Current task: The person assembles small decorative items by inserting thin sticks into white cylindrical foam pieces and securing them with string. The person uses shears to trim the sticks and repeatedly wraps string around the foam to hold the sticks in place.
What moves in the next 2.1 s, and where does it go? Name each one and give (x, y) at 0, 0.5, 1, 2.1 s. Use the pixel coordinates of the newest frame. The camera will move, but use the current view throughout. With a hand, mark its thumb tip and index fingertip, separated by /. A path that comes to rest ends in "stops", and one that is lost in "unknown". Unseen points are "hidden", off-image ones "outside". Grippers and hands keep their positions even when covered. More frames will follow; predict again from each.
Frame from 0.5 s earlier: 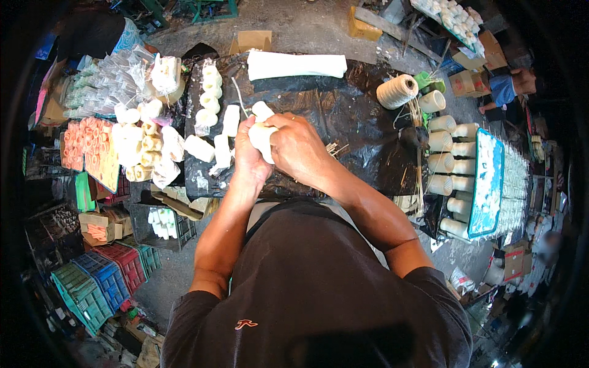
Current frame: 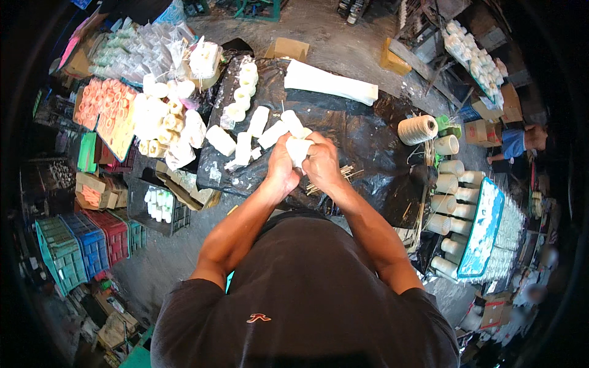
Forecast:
white hollow cylindrical piece: (298, 151) (299, 146) (285, 144) (280, 91)
left hand: (287, 135)/(298, 136) (284, 134)/(280, 125) (269, 136)/(269, 133) (262, 131)/(261, 125)
right hand: (304, 155)/(300, 151) (320, 163)/(320, 161) (303, 160)/(306, 143) (275, 97)/(284, 88)

